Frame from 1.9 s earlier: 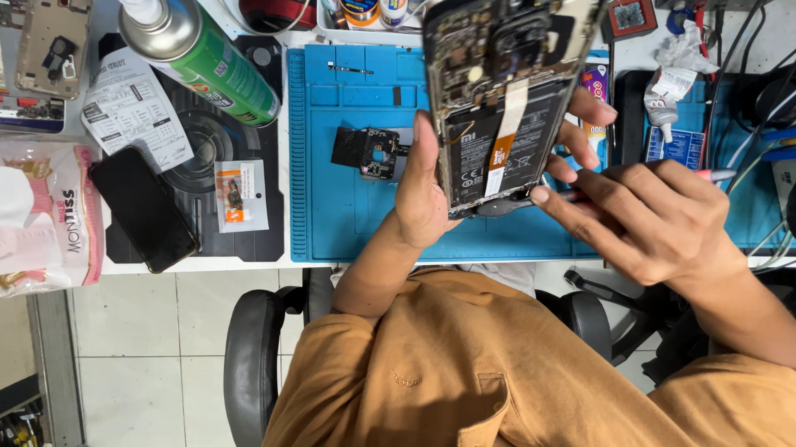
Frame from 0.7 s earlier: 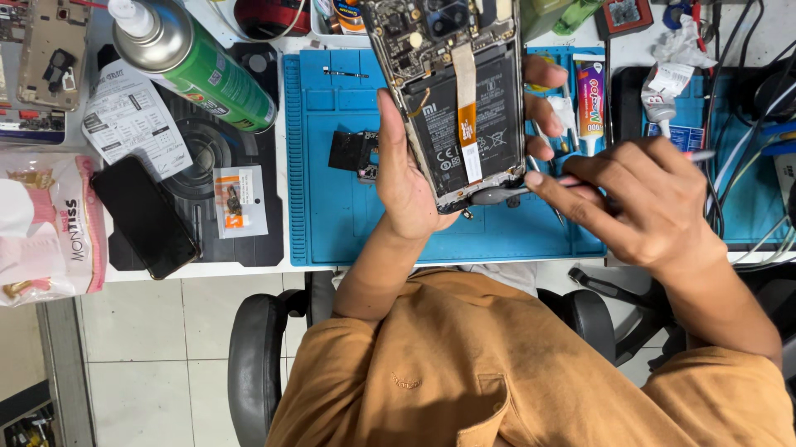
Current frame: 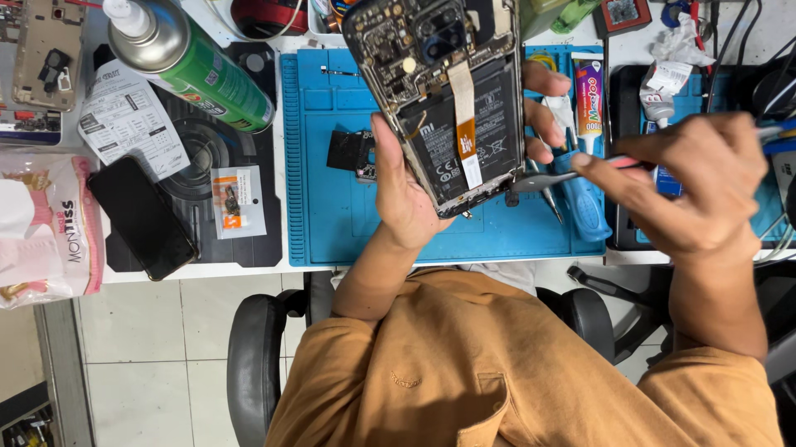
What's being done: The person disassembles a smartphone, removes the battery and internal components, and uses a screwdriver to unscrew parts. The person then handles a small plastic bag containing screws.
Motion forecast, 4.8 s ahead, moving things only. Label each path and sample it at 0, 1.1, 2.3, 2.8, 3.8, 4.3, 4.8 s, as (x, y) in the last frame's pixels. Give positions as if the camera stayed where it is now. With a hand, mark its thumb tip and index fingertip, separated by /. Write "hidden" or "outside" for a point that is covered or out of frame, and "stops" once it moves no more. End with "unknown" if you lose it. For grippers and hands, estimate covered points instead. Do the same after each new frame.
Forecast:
opened smartphone: (445, 99) (424, 98) (434, 93) (446, 97) (459, 126) (471, 155) (473, 156)
red and black handled brush: (628, 161) (607, 155) (585, 194) (604, 195) (545, 187) (545, 175) (547, 173)
left hand: (363, 121)/(513, 68) (349, 131)/(489, 68) (361, 110)/(486, 57) (377, 119)/(507, 70) (407, 114)/(493, 99) (420, 137)/(508, 128) (414, 132)/(511, 128)
right hand: (597, 167)/(579, 161) (580, 158)/(555, 155) (574, 192)/(548, 181) (590, 196)/(591, 184) (544, 210)/(542, 186) (544, 209)/(541, 173) (547, 208)/(543, 173)

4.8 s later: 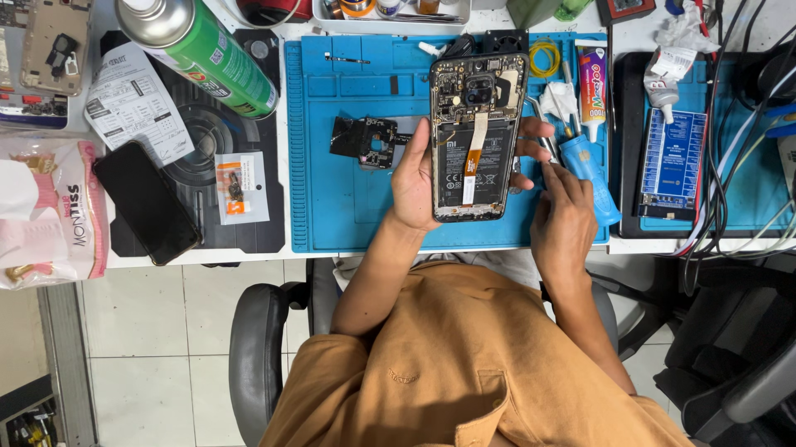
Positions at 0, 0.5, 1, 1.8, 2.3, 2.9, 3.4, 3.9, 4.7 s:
opened smartphone: (475, 137) (472, 127) (434, 124) (348, 130) (305, 123) (313, 198) (329, 222) (320, 226) (327, 206)
red and black handled brush: (549, 159) (537, 171) (520, 162) stops
small circuit board: hidden hidden hidden (454, 198) (435, 209) hidden hidden hidden (404, 208)
small white and orange plastic parts bag: (241, 187) (241, 187) (241, 187) (241, 187) (241, 187) (241, 187) (241, 187) (241, 187) (271, 192)
left hand: (417, 113)/(514, 108) (413, 114)/(500, 90) (368, 130)/(452, 90) (369, 181)/(313, 99) (337, 179)/(272, 107) (361, 237)/(295, 189) (303, 225)/(328, 225) (240, 195)/(233, 193) (259, 190)/(233, 185)
right hand: (549, 194)/(545, 159) (538, 183)/(535, 155) (532, 186)/(538, 173) (454, 198)/(466, 182) (451, 209)/(453, 201) (377, 248)/(382, 151) (388, 244)/(381, 157) (384, 240)/(389, 176) (427, 209)/(424, 190)

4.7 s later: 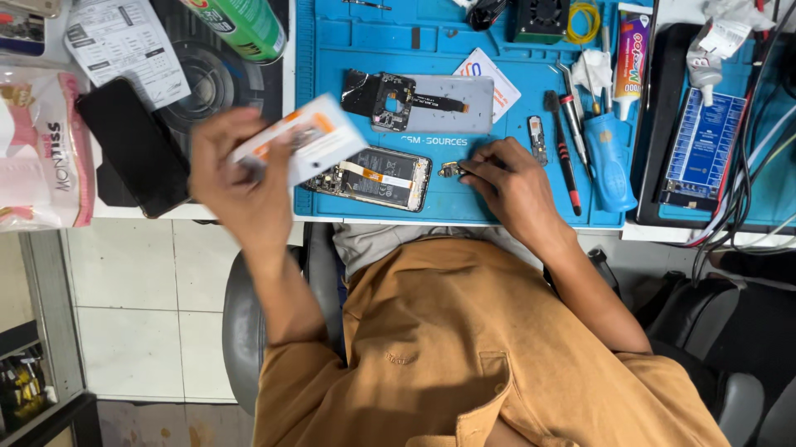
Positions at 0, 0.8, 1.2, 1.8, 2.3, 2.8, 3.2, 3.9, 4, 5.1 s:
small circuit board: (451, 169) (588, 189) (600, 187) (596, 183) (593, 180) (594, 182) (585, 182) (595, 177) (593, 176) (596, 169)
small white and orange plastic parts bag: (296, 143) (564, 182) (556, 180) (551, 170) (546, 169) (547, 171) (554, 167) (554, 176) (553, 172) (560, 176)
left hand: (284, 139)/(258, 131) (566, 133)/(539, 69) (557, 130)/(531, 53) (557, 118)/(522, 52) (548, 122)/(525, 48) (551, 121)/(530, 45) (556, 122)/(564, 97) (543, 147)/(564, 144) (554, 160)/(565, 143) (538, 127)/(570, 139)
right hand: (457, 178)/(455, 157) (602, 185)/(641, 174) (607, 190)/(651, 172) (610, 186)/(644, 166) (600, 188)/(637, 162) (604, 190)/(644, 169) (603, 182)/(638, 177) (605, 178)/(631, 172) (604, 179)/(631, 172) (616, 175)/(646, 165)

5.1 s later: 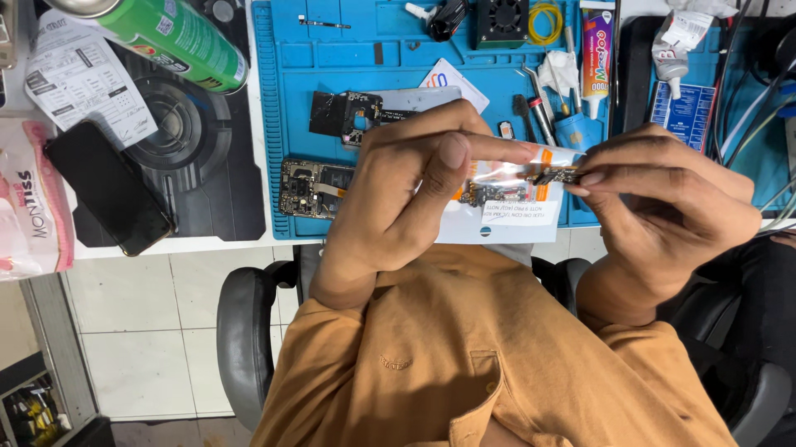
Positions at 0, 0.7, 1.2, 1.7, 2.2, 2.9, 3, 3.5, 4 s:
small circuit board: (553, 175) (543, 178) (549, 168) (550, 185) (509, 160) hidden hidden hidden hidden
small white and orange plastic parts bag: (507, 195) (494, 193) (501, 181) (503, 195) (483, 171) (507, 148) (513, 144) (437, 90) (384, 91)
tiny black rubber piece: hidden hidden hidden (586, 172) (605, 150) hidden hidden hidden (486, 186)
left hand: (474, 151)/(516, 153) (520, 180)/(526, 156) (525, 161)/(521, 144) (521, 169)/(524, 158) (498, 150)/(502, 146) (488, 129)/(493, 79) (479, 117)/(484, 75) (385, 87)/(387, 71) (376, 117)/(331, 83)
right hand: (575, 179)/(602, 168) (559, 188)/(573, 174) (561, 175)/(581, 166) (585, 164)/(615, 167) (602, 135)/(634, 141) (547, 142)/(562, 116) (555, 140)/(569, 117) (486, 190)/(483, 179) (551, 138)/(557, 124)

